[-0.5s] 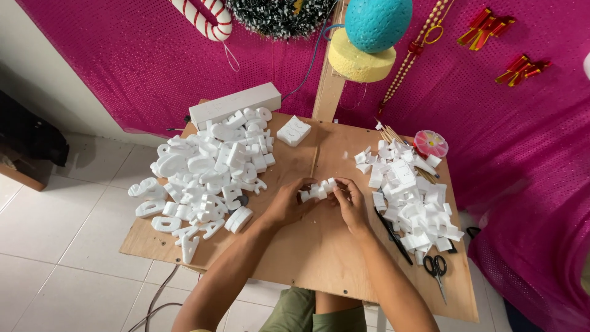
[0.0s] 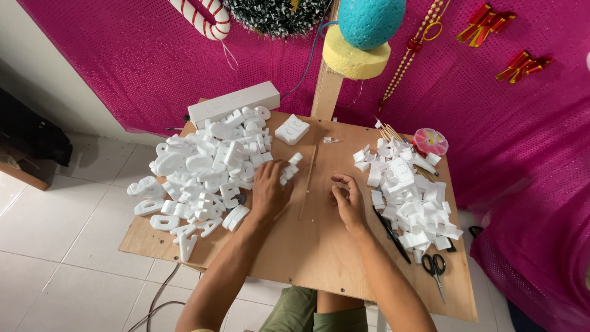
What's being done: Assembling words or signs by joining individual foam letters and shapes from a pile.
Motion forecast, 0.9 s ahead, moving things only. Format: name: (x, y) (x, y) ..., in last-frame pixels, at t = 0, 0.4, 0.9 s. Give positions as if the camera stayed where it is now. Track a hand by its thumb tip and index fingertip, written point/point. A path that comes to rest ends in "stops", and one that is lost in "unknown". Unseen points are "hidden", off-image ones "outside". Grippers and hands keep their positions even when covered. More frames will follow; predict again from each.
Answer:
white foam letter piece: (290, 170) (267, 153) hidden
left hand: (290, 179)/(288, 163) (270, 161)/(263, 146) (240, 133)/(230, 110)

